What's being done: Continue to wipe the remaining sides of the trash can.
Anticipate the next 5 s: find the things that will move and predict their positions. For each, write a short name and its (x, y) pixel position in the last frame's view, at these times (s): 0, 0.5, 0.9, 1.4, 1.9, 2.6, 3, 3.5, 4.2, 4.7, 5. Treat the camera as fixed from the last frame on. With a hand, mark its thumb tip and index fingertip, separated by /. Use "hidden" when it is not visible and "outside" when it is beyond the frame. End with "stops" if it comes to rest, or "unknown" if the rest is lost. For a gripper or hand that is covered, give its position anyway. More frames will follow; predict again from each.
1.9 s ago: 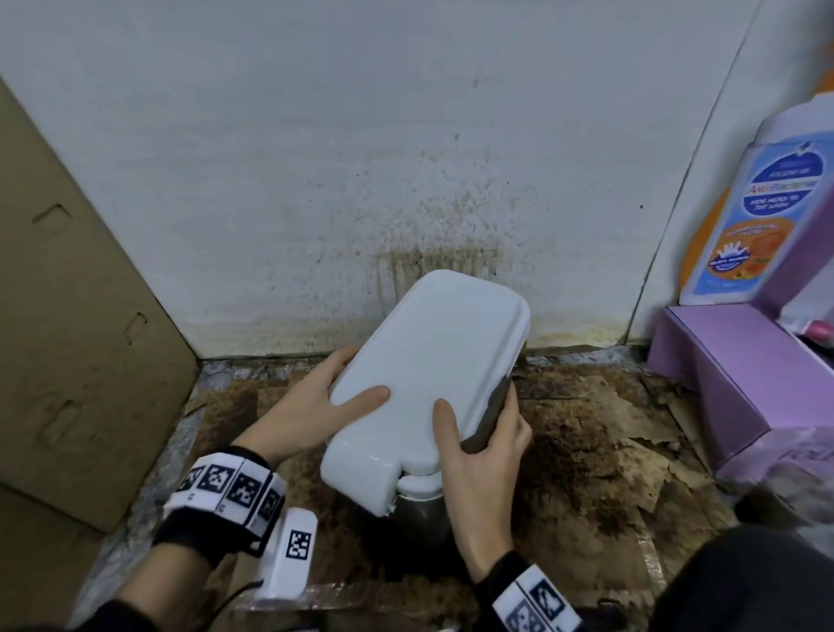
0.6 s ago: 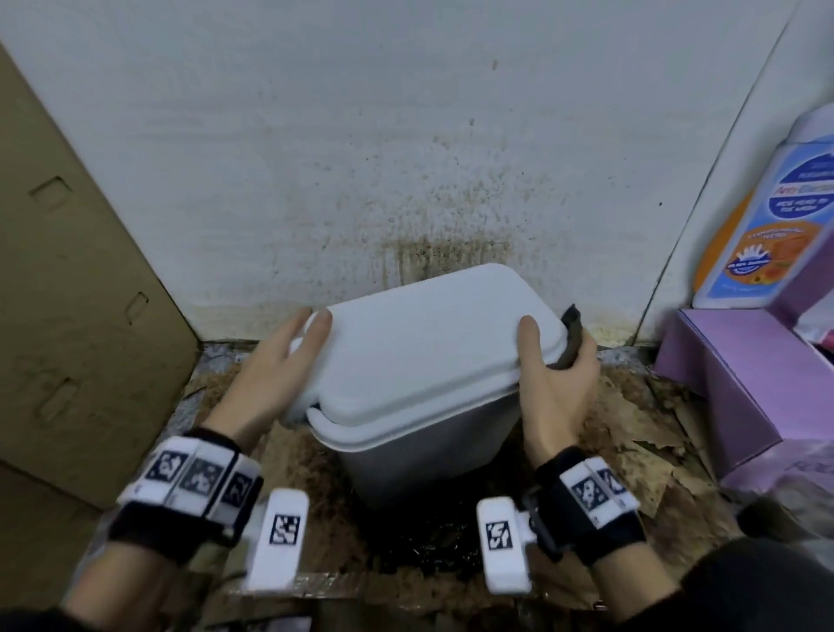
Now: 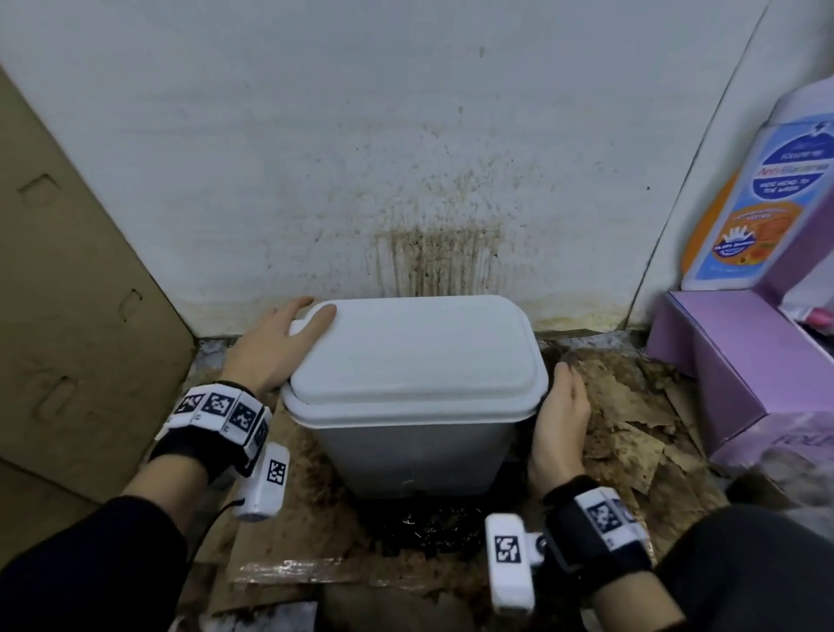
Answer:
grey trash can with white lid: (417, 391) (362, 379) (329, 374) (325, 376) (317, 372) (312, 375) stops
dark brown cloth: (549, 371) (483, 368) (466, 338) (403, 341) (423, 348) (434, 370) (386, 325) (422, 366) (446, 386) (382, 334) (447, 386)
left hand: (331, 305)/(317, 301) (467, 318)/(441, 288) (399, 320)/(371, 272) (356, 314)/(334, 265) (363, 317)/(340, 268) (357, 322)/(335, 271) (360, 323)/(336, 273) (350, 323)/(329, 273) (341, 311)/(323, 264) stops
right hand: (564, 364)/(563, 356) (494, 336)/(495, 320) (484, 307)/(483, 293) (410, 358)/(411, 323) (432, 363)/(428, 334) (444, 362)/(444, 347) (405, 317)/(395, 291) (427, 356)/(427, 334) (449, 402)/(452, 378) (388, 360)/(386, 320) (452, 399)/(452, 378)

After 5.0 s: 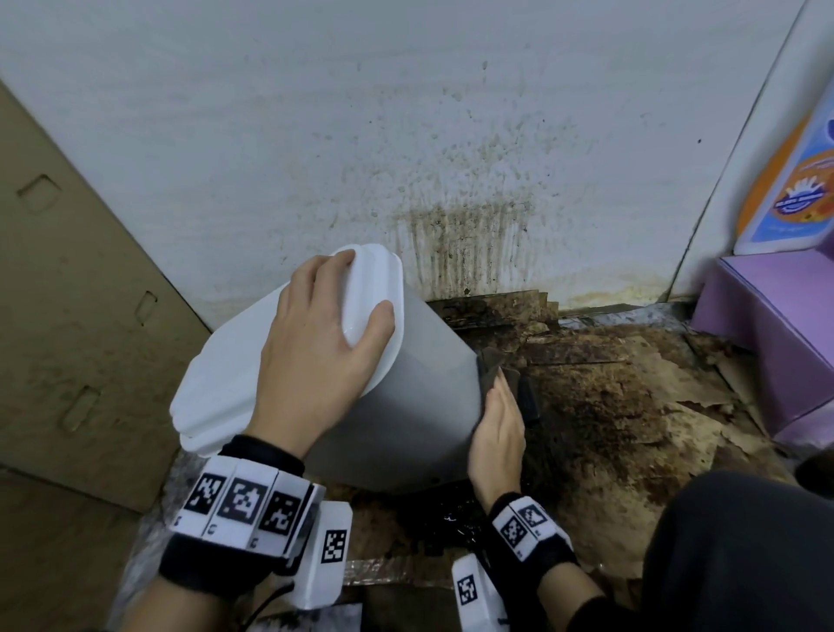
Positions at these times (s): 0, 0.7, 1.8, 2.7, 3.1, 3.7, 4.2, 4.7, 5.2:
grey trash can with white lid: (341, 378) (337, 380) (355, 374) (462, 394) (451, 398) (459, 390) (451, 396) (455, 390) (471, 388)
dark brown cloth: (489, 378) (463, 359) (494, 312) (597, 307) (542, 304) (386, 320) (572, 310) (575, 293) (612, 373)
left hand: (380, 304)/(351, 253) (379, 310)/(349, 256) (463, 314)/(421, 262) (401, 360)/(329, 306) (403, 404)/(321, 317) (400, 428)/(311, 321) (401, 420)/(306, 326) (374, 368)/(289, 349) (365, 295)/(307, 281)
right hand: (497, 392)/(493, 368) (475, 352)/(466, 330) (507, 310)/(512, 280) (607, 312)/(603, 278) (559, 312)/(544, 273) (376, 348)/(367, 303) (580, 308)/(572, 282) (550, 298)/(560, 268) (575, 359)/(624, 328)

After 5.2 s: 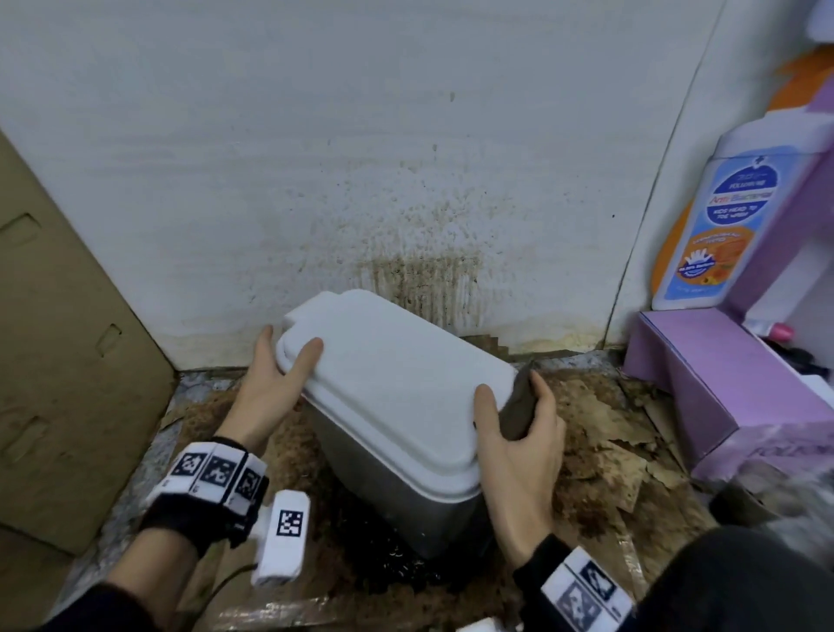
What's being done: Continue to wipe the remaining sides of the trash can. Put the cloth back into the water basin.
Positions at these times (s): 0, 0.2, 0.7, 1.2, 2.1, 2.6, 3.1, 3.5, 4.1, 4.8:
dark brown cloth: (517, 404) (510, 414) (478, 350) (478, 355) (479, 379) (371, 385) (406, 400) (425, 409) (432, 406) (457, 389)
left hand: (316, 333)/(267, 319) (320, 334)/(282, 328) (384, 393)/(312, 369) (377, 395)/(319, 361) (356, 373)/(343, 332) (309, 363)/(331, 356) (374, 378)/(355, 370) (386, 385)/(357, 418) (398, 385)/(377, 394) (416, 364)/(402, 384)
right hand: (486, 391)/(530, 367) (477, 400)/(522, 374) (466, 351)/(463, 328) (456, 359)/(456, 334) (474, 376)/(487, 351) (363, 424)/(357, 361) (447, 381)/(461, 347) (459, 394)/(475, 406) (474, 375)/(482, 371) (506, 351)/(506, 370)

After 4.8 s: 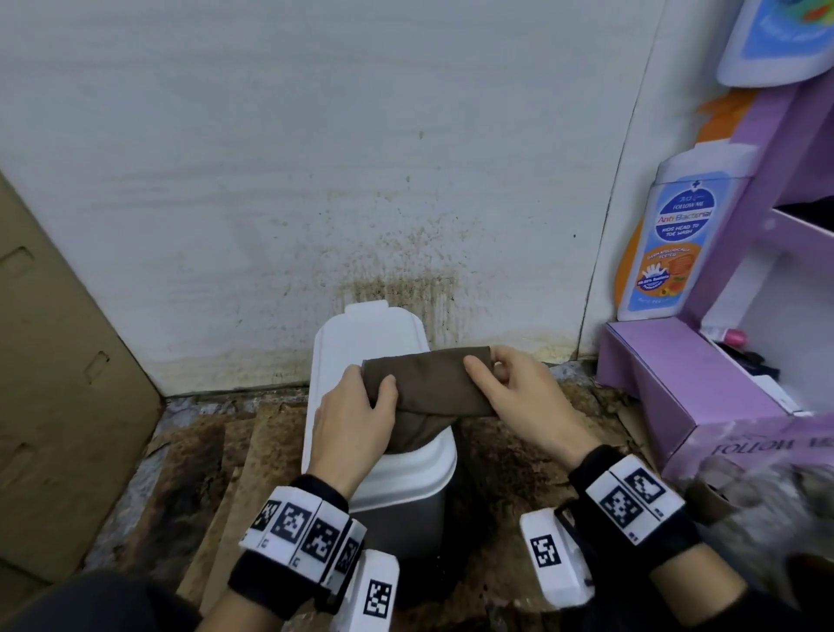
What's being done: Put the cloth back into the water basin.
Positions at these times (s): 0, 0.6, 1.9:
dark brown cloth: (427, 394) (660, 363) outside
left hand: (390, 372)/(378, 392) (626, 329)/(614, 330) (807, 607)/(775, 584)
right hand: (470, 357)/(472, 375) (723, 347)/(742, 378) outside

